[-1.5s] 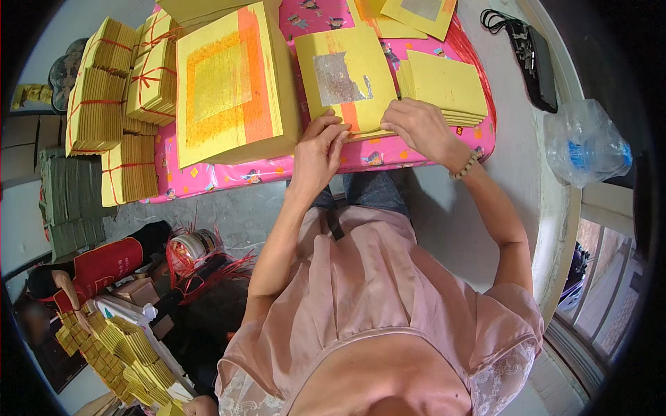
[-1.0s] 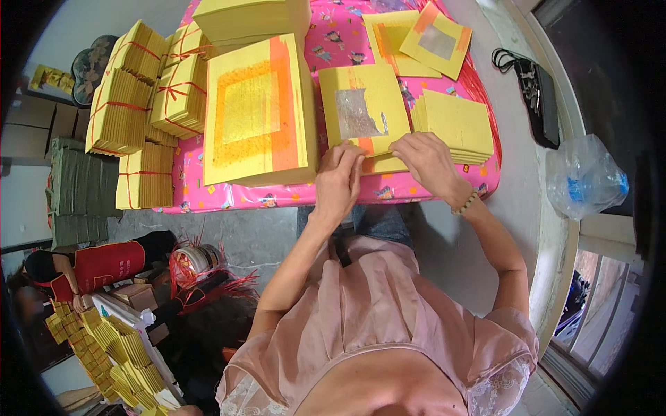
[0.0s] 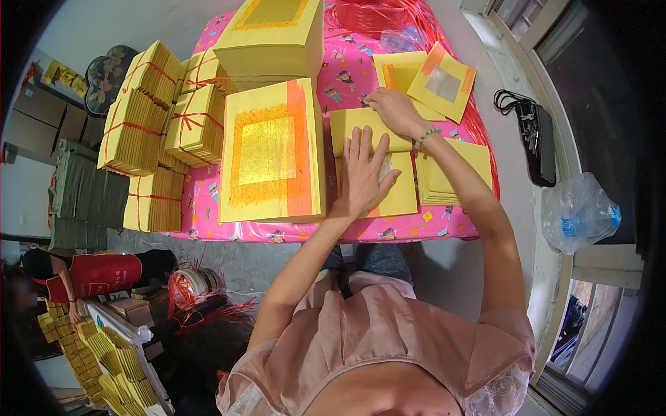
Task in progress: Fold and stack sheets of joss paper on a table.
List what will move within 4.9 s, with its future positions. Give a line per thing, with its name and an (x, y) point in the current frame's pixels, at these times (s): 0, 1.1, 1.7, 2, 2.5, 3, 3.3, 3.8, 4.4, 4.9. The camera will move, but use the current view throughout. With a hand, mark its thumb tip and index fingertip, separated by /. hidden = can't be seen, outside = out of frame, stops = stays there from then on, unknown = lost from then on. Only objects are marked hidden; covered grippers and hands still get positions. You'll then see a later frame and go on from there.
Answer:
yellow joss paper sheets with silver foil: (369, 131) (368, 133) (366, 132) (368, 131) (368, 132) (368, 131) (368, 127) (369, 119) (448, 146) (451, 165)
left hand: (397, 171)/(385, 135) (395, 171)/(384, 138) (389, 172)/(382, 143) (388, 170)/(382, 140) (376, 174)/(362, 144) (368, 166)/(354, 139) (366, 158)/(346, 128) (350, 114)/(335, 110) (427, 150)/(418, 129) (432, 171)/(423, 159)
right hand: (372, 105)/(373, 102) (362, 115)/(360, 110) (387, 140)/(380, 124) (395, 167)/(392, 144) (395, 174)/(391, 149) (392, 158)/(393, 150) (387, 147)/(389, 144) (386, 141)/(394, 137) (481, 160)/(484, 147) (480, 177)/(485, 165)

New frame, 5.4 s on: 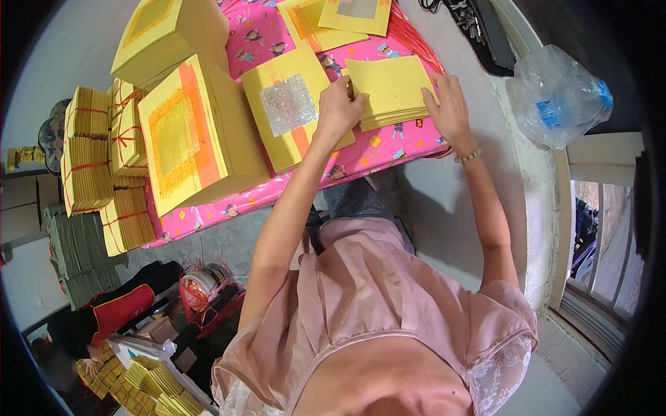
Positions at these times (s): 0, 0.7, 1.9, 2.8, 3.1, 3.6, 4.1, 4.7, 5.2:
yellow joss paper sheets with silver foil: (288, 105) (288, 105) (270, 112) (270, 113) (270, 112) (264, 107) (262, 79) (273, 77) (273, 77)
left hand: (365, 96)/(354, 86) (356, 103)/(345, 75) (305, 158)/(303, 150) (303, 156)/(302, 152) (304, 156)/(302, 151) (301, 149)/(298, 140) (327, 121)/(304, 88) (322, 104)/(300, 76) (322, 104)/(300, 77)
right hand: (427, 89)/(433, 74) (395, 96)/(400, 68) (341, 147)/(339, 137) (338, 143)/(340, 137) (338, 143)/(341, 136) (334, 131)/(332, 126) (294, 52)/(300, 48) (282, 61)/(283, 58) (282, 62)/(284, 59)

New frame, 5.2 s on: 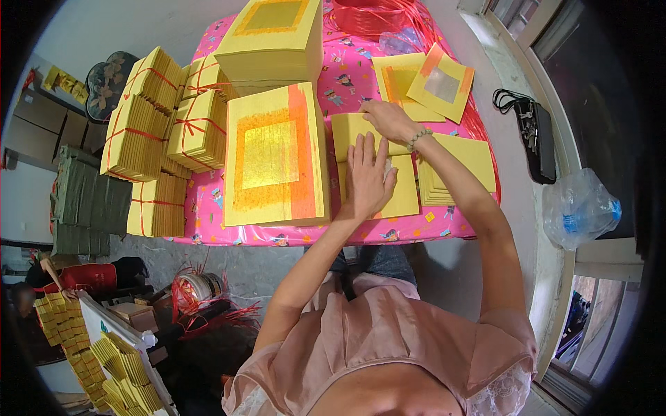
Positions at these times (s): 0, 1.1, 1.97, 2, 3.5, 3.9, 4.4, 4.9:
yellow joss paper sheets with silver foil: (369, 134) (371, 134) (369, 135) (369, 134) (456, 158) (453, 165) (451, 169) (449, 170)
left hand: (393, 170)/(383, 138) (387, 170)/(382, 142) (371, 172)/(361, 143) (370, 171)/(359, 143) (432, 165)/(422, 147) (431, 172)/(420, 155) (433, 176)/(421, 156) (428, 178)/(421, 150)
right hand: (366, 116)/(365, 113) (396, 172)/(394, 153) (394, 168)/(390, 148) (393, 166)/(390, 148) (486, 162)/(492, 149) (479, 172)/(486, 160) (464, 168)/(478, 147) (447, 177)/(458, 151)

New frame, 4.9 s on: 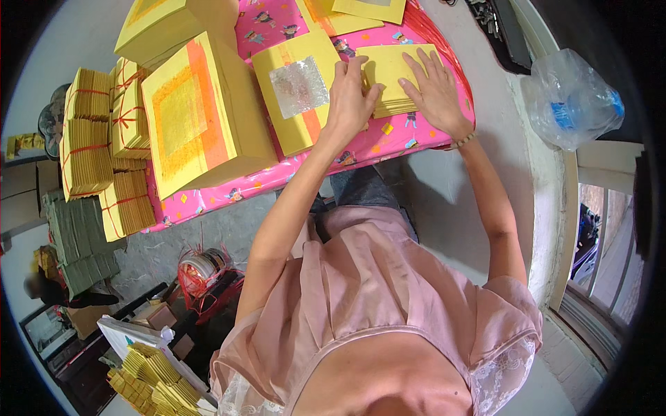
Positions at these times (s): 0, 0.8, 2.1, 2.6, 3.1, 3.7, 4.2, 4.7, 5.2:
yellow joss paper sheets with silver foil: (396, 73) (411, 56) stops
yellow joss paper sheets with silver foil: (299, 87) (305, 86) (305, 88) (304, 86) (304, 84) (302, 57) (305, 60) stops
left hand: (375, 88)/(359, 60) (318, 147)/(312, 129) (313, 139)/(310, 138) (312, 139)/(309, 137) (312, 133)/(308, 130) (337, 106)/(320, 69) (337, 92)/(316, 60) (336, 92)/(315, 61) (336, 92)/(318, 65)
right hand: (401, 83)/(407, 54) (348, 133)/(343, 120) unknown

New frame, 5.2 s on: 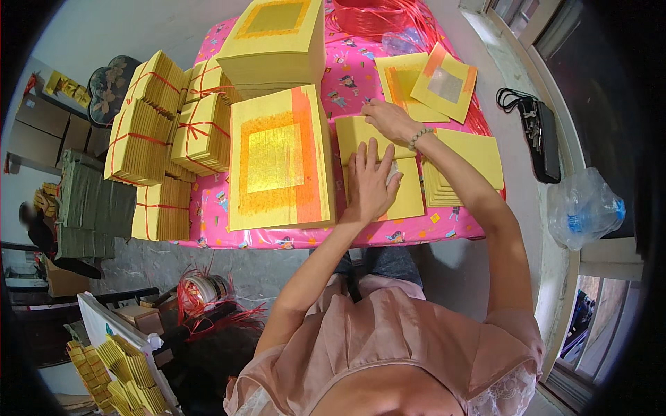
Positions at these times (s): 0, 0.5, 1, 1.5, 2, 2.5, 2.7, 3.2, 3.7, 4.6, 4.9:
yellow joss paper sheets with silver foil: (374, 137) (374, 136) (380, 139) (380, 142) (381, 137) (383, 132) (399, 139) (483, 154) (471, 169) (460, 175) (457, 175)
left hand: (398, 174)/(390, 146) (392, 176)/(388, 147) (387, 176)/(381, 147) (378, 173)/(365, 145) (373, 172)/(345, 144) (354, 145)/(343, 134) (357, 161)/(344, 146) (431, 157)/(425, 145) (438, 173)/(427, 162) (443, 180)/(422, 159) (436, 173)/(423, 152)
right hand: (366, 120)/(365, 115) (400, 172)/(397, 156) (395, 176)/(398, 160) (388, 171)/(387, 155) (388, 156)/(389, 151) (390, 162)/(391, 153) (423, 161)/(431, 135) (493, 162)/(493, 150) (485, 174)/(485, 167) (455, 168)/(463, 142) (454, 168)/(462, 140)

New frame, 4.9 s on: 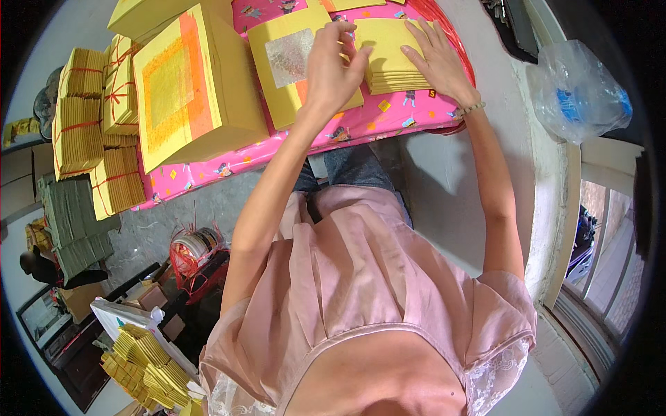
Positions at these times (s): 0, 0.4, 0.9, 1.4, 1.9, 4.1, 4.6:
yellow joss paper sheets with silver foil: (393, 46) (401, 31) stops
left hand: (372, 53)/(350, 33) (159, 309)/(158, 283) (185, 385)/(180, 367) (195, 406)/(193, 397) outside (187, 149)/(179, 137) (184, 149)/(177, 137)
right hand: (403, 51)/(408, 21) (411, 40)/(418, 18) (426, 40)/(419, 21) (389, 345)/(371, 374) outside (217, 108)/(226, 109) (217, 109)/(228, 108)

